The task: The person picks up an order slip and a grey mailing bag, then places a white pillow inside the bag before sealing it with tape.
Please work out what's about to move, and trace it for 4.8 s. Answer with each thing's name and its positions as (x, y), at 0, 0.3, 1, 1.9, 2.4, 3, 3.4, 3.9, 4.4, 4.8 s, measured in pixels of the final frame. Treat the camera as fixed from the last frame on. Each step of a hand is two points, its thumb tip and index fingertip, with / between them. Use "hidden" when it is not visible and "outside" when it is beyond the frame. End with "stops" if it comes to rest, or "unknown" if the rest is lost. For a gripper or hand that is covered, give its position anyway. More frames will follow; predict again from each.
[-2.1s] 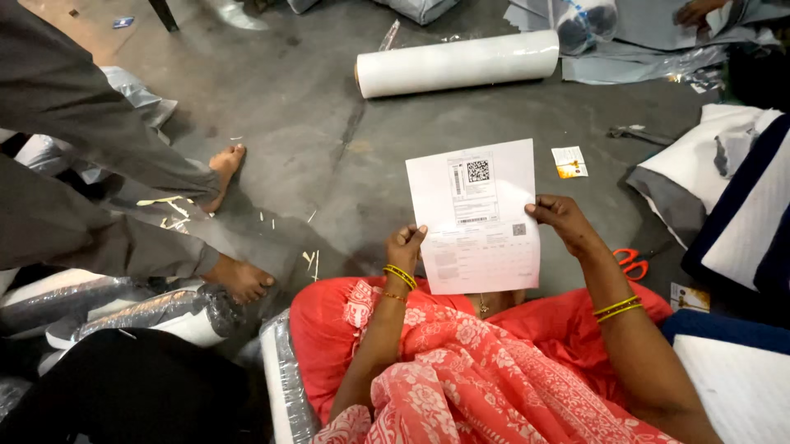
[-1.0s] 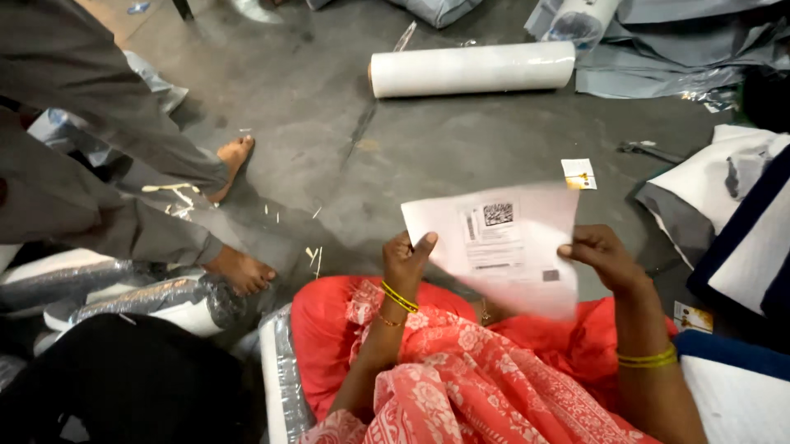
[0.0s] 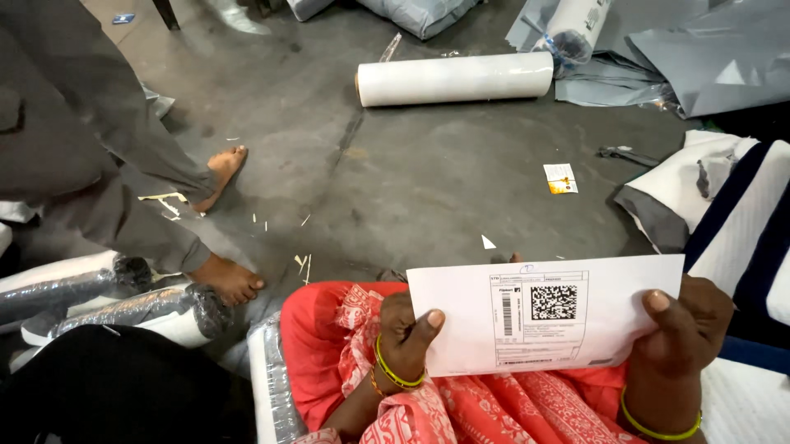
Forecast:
white printed order slip: (541, 316) (542, 319) (550, 328) (554, 340) (555, 343) (554, 333) (546, 326) stops
left hand: (440, 311)/(434, 330) (440, 313)/(438, 334) (442, 327)/(443, 338) (445, 342)/(442, 346) (444, 345)/(443, 349) (442, 332)/(445, 344) (440, 319)/(427, 340) (442, 314)/(440, 335) (439, 315)/(436, 341) (443, 322)/(437, 344)
right hand: (659, 300)/(647, 301) (659, 306)/(642, 301) (672, 323)/(652, 306) (678, 340)/(663, 336) (674, 344)/(659, 338) (667, 336)/(653, 337) (662, 310)/(649, 300) (662, 308)/(645, 306) (660, 303)/(645, 310) (657, 299)/(642, 301)

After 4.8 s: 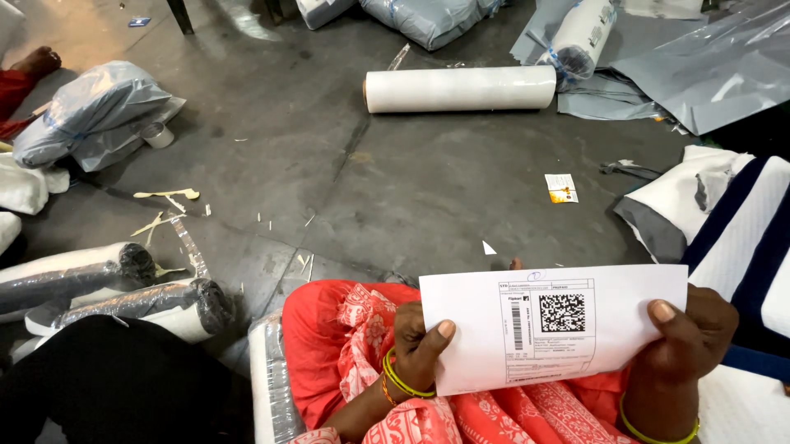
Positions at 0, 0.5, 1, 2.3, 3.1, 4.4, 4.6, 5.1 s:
white printed order slip: (551, 328) (544, 317) (528, 307) (539, 316) (542, 299) (526, 293) (522, 291) (502, 202)
left hand: (449, 323)/(443, 345) (448, 311)/(437, 336) (441, 297)/(439, 308) (454, 312)/(441, 334) (461, 297)/(463, 310) (452, 274)/(453, 295) (461, 263)/(439, 280) (433, 204)/(443, 190)
right hand: (662, 306)/(646, 309) (649, 295)/(636, 310) (615, 270)/(618, 297) (636, 293)/(629, 306) (637, 276)/(631, 298) (594, 262)/(584, 253) (580, 257)/(578, 245) (554, 189)/(544, 187)

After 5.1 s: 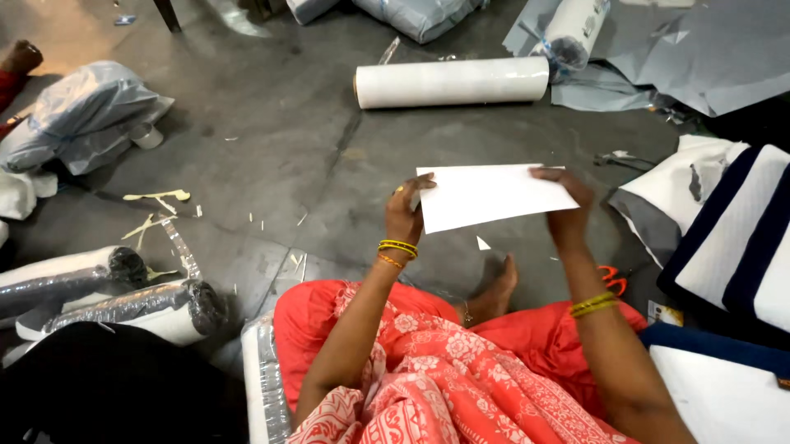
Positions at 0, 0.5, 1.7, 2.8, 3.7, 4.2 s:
white printed order slip: (491, 195) (454, 247) (464, 270) (464, 273) (466, 270) (472, 262)
left hand: (422, 197)/(432, 184) (414, 265)/(429, 258) (430, 276)/(421, 273) (430, 279)/(418, 276) (441, 284)/(444, 256) (446, 292)/(446, 251)
right hand: (543, 180)/(534, 178) (495, 262)/(489, 261) (494, 274)/(504, 276) (496, 276)/(507, 279) (503, 271)/(511, 256) (449, 313)/(459, 293)

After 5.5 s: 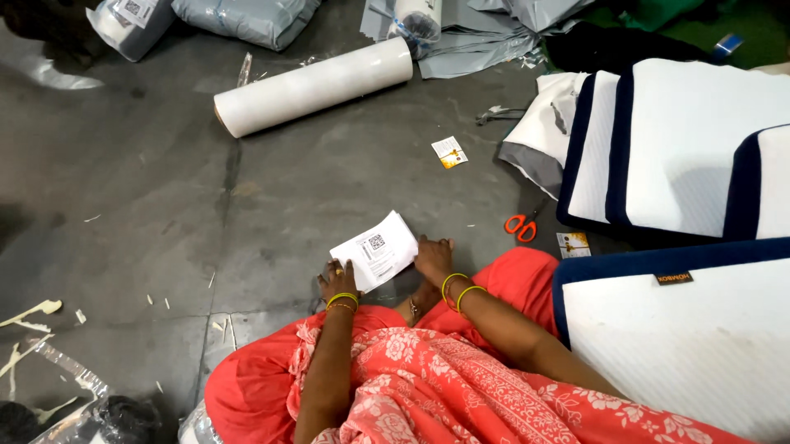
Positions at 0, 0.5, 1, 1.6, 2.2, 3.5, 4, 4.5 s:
white printed order slip: (377, 252) (374, 238) (353, 234) (374, 260) (378, 255) (370, 253) stops
left hand: (363, 294)/(347, 258) (370, 276)/(361, 249) (345, 253)/(341, 254) (351, 260)/(346, 249) (348, 257)/(349, 262) (356, 287)/(342, 283) stops
right hand: (416, 257)/(422, 248) (401, 236)/(403, 219) (399, 249)/(394, 213) (410, 265)/(403, 267) (407, 265)/(410, 262) (401, 270)/(409, 261) (400, 269)/(407, 257) (373, 304)/(357, 276)

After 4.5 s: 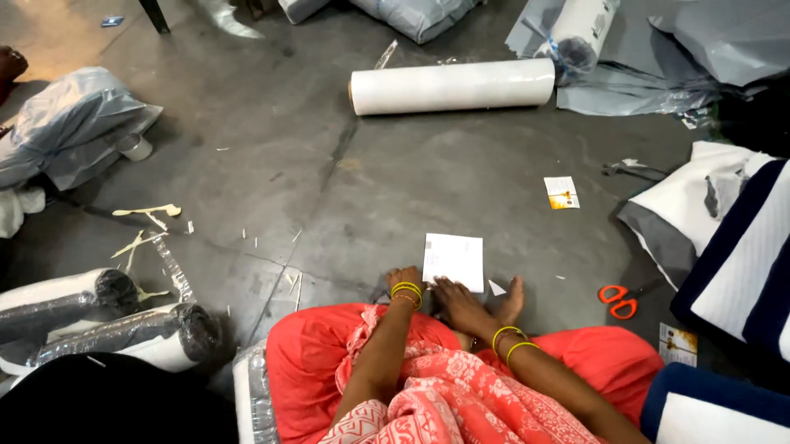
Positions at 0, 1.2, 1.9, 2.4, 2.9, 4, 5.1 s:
white printed order slip: (453, 261) (448, 266) (373, 195) (188, 226) (228, 201) (476, 241) (472, 238)
left hand: (427, 285)/(414, 277) (437, 281)/(436, 273) (362, 226)/(361, 229) (257, 249)/(233, 232) (316, 245)/(293, 230) (463, 285)/(459, 274) (460, 281)/(468, 281)
right hand: (437, 310)/(433, 279) (461, 293)/(472, 282) (470, 283)/(476, 275) (450, 309)/(458, 304) (453, 311)/(463, 307) (502, 261)/(498, 259) (483, 269)/(480, 274)

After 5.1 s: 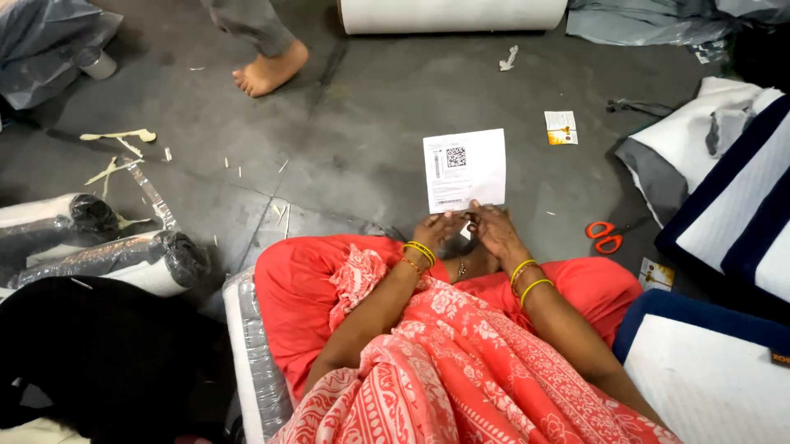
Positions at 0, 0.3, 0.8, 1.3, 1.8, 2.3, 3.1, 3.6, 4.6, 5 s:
white printed order slip: (465, 170) (453, 170) (455, 224) (453, 226) (450, 227) (445, 217) (441, 206) (442, 206) (447, 218) (445, 224)
left hand: (450, 213)/(458, 215) (421, 197)/(422, 199) (427, 201)/(425, 212) (424, 198)/(428, 204) (421, 200)/(403, 192) (429, 205)/(431, 187) (426, 201)/(425, 191) (426, 200)/(426, 193) (433, 208)/(434, 198) (427, 201)/(426, 197)
right hand: (474, 202)/(471, 208) (486, 204)/(452, 212) (482, 193)/(477, 193) (480, 190)/(478, 196) (477, 192)/(484, 184) (471, 197)/(470, 183) (470, 193)/(469, 184) (471, 192)/(472, 189) (466, 201)/(463, 191) (472, 196)/(471, 185)

